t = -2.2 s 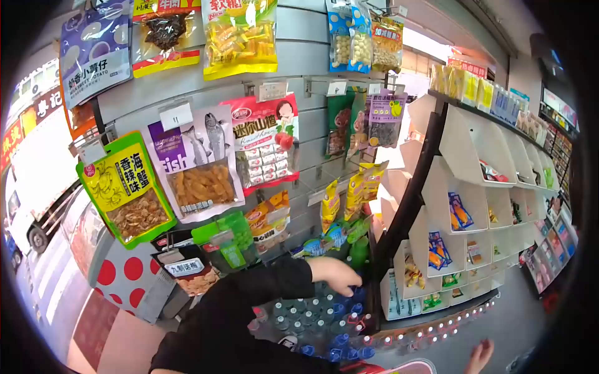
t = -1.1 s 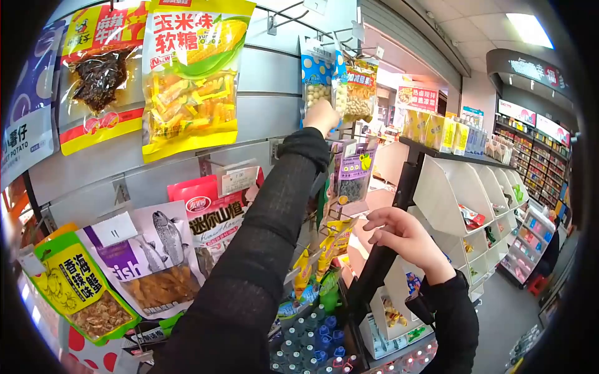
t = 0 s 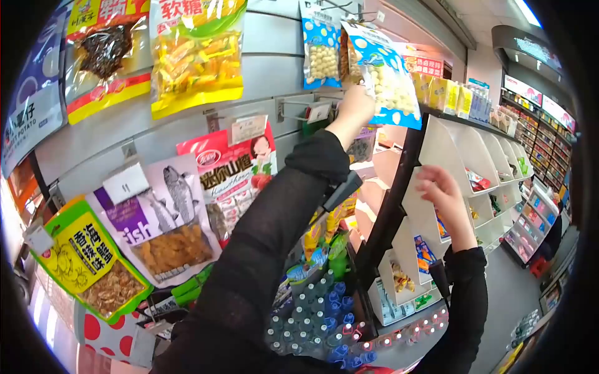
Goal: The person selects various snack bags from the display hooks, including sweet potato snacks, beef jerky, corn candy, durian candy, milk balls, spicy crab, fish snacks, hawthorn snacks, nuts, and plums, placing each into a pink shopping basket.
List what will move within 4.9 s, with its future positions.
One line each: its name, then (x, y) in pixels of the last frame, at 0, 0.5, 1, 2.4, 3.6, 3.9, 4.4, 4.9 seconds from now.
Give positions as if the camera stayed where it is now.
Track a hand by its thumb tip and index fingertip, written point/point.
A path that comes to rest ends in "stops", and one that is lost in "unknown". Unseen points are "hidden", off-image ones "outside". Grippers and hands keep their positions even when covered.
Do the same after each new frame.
blue polka-dot milk ball bag: (384, 79) (435, 255) outside hidden hidden hidden outside outside
green and yellow spicy crab bag: (89, 262) (89, 262) (89, 262) (89, 262) (94, 261) (94, 267) (92, 277) (85, 286)
left hand: (366, 97)/(371, 100) (399, 279)/(402, 284) outside (280, 364)/(282, 357) (82, 301)/(84, 293) (80, 305)/(81, 296) (82, 313)/(82, 302) (77, 323)/(75, 309)
right hand: (426, 183)/(425, 169) (456, 300)/(449, 287) outside (416, 346)/(424, 335) (139, 296)/(143, 274) (139, 302)/(140, 297) (141, 312)/(142, 309) (141, 318)/(139, 314)

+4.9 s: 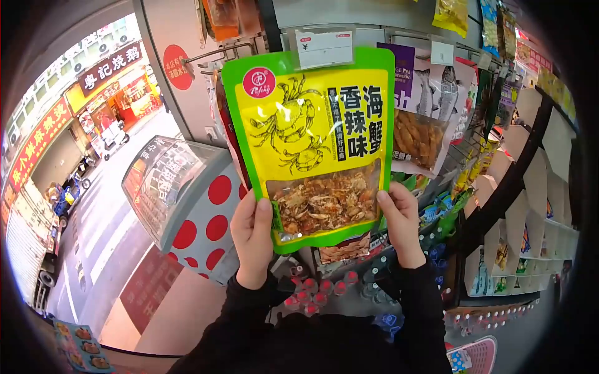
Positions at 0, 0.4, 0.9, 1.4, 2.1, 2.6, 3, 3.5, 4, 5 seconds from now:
green and yellow spicy crab bag: (314, 148) (346, 231) (444, 336) outside outside stops
purple and white fish snack bag: (426, 112) (426, 112) (426, 112) (426, 112) (426, 112) (426, 112) (410, 110) (416, 113) (420, 121) (465, 247)
left hand: (265, 201)/(269, 182) (288, 264)/(292, 259) (416, 328)/(419, 326) (452, 365)/(457, 357) (439, 343)/(439, 342) (474, 217)/(474, 205) (390, 142)/(363, 121) (391, 145)/(376, 128) (403, 163)/(385, 139) (444, 263)/(442, 243)
right hand: (379, 195)/(374, 191) (388, 269)/(385, 266) (427, 371)/(426, 366) outside (457, 366)/(459, 363) (506, 305)/(512, 294) (471, 225)/(477, 202) (445, 154)/(440, 147) (455, 166)/(450, 153) (470, 284)/(468, 275)

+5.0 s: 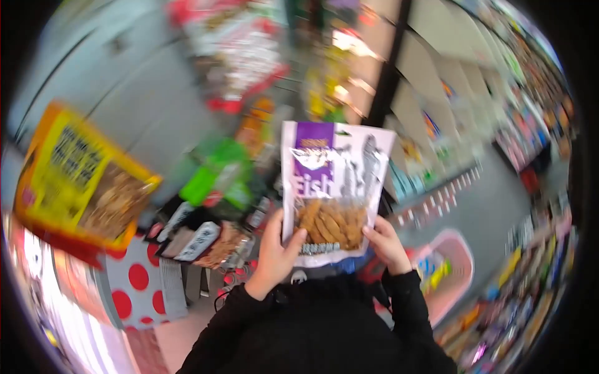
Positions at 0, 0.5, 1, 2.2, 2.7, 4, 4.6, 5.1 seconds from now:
purple and white fish snack bag: (332, 192) (433, 286) (428, 273) hidden hidden (439, 258) (439, 258) hidden
red and white hawthorn snack bag: (234, 47) (234, 47) (234, 47) (231, 35) (244, 43) (355, 161) (416, 277) (415, 277)
left hand: (302, 232)/(289, 210) (419, 283)/(419, 265) (387, 269)/(385, 262) (206, 67)/(184, 60) (219, 66)/(212, 64) (345, 153)/(344, 148) (428, 254)/(425, 248) (403, 251)/(403, 248)
right hand: (364, 229)/(356, 217) (434, 311)/(433, 305) (429, 285)/(430, 281) (387, 78)/(384, 53) (282, 36)/(275, 41) (396, 165)/(387, 163) (440, 285)/(436, 282) (432, 277)/(429, 275)

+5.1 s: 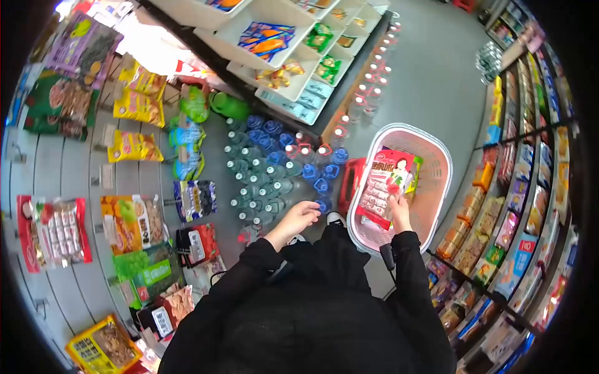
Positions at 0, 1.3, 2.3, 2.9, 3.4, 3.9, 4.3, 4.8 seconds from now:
green nut bag: (62, 103) (62, 103) (62, 91) (61, 90) (73, 86) (148, 151) (235, 224) (343, 246)
left hand: (316, 215)/(319, 206) (138, 278)/(133, 261) (44, 110)/(47, 107) (34, 114)/(43, 108) (38, 107)/(47, 101) (93, 180)/(100, 164) (186, 224)/(196, 214) (309, 260)/(315, 251)
right hand: (392, 196)/(389, 193) (78, 171)/(68, 125) (112, 118)/(110, 111) (112, 121)/(109, 117) (117, 113)/(115, 105) (168, 126)/(170, 118) (273, 245)/(270, 239) (362, 280)/(360, 271)

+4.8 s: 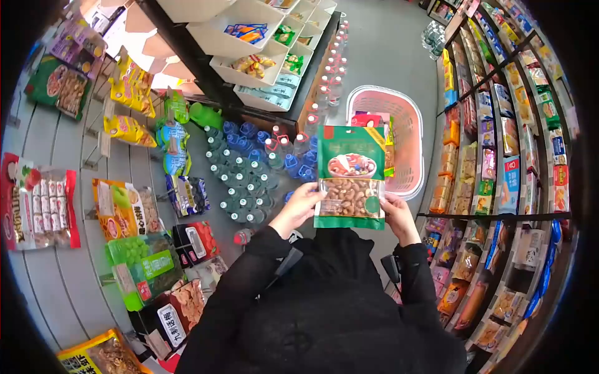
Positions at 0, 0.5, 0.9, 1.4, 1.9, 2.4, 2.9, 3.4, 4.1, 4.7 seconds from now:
green nut bag: (350, 178) (391, 130) (383, 125) (390, 138) hidden hidden hidden hidden hidden hidden
purple dried plum bag: (81, 45) (81, 45) (81, 45) (81, 45) (81, 45) (86, 29) (85, 30) (84, 31) (95, 32) (180, 41)
left hand: (324, 192)/(327, 187) (379, 142)/(377, 134) (396, 138)/(394, 138) (347, 120)/(346, 118) (124, 50)/(126, 46) (71, 45)/(60, 55) (75, 38)/(76, 43) (66, 38)/(70, 39) (76, 39)/(80, 39) (166, 56)/(170, 54)
right hand: (380, 200)/(374, 195) (404, 158)/(402, 155) (398, 153)/(399, 146) (400, 137)/(398, 125) (314, 28)/(305, 10) (211, 58)/(208, 44) (221, 68)/(220, 54) (225, 68)/(224, 55) (254, 80)/(251, 64) (323, 102)/(318, 85)

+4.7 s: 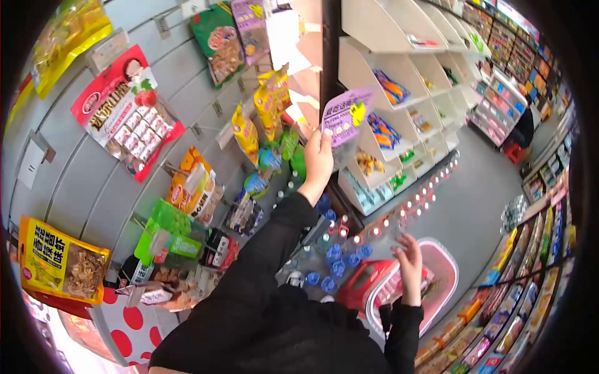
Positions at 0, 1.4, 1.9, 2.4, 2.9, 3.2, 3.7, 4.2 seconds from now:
purple dried plum bag: (344, 123) (430, 292) (423, 300) stops
left hand: (328, 130)/(331, 128) (430, 293)/(428, 293) (390, 301)/(391, 298) (271, 296)/(274, 287) (140, 316)/(129, 309) (142, 309)/(133, 302) (143, 312)/(143, 310) (145, 315)/(145, 314)
right hand: (399, 249)/(405, 234) (410, 313)/(422, 309) (402, 320)/(403, 312) (327, 302)/(323, 292) (193, 294)/(187, 270) (171, 283)/(171, 270) (175, 285)/(174, 286) (181, 290)/(179, 289)

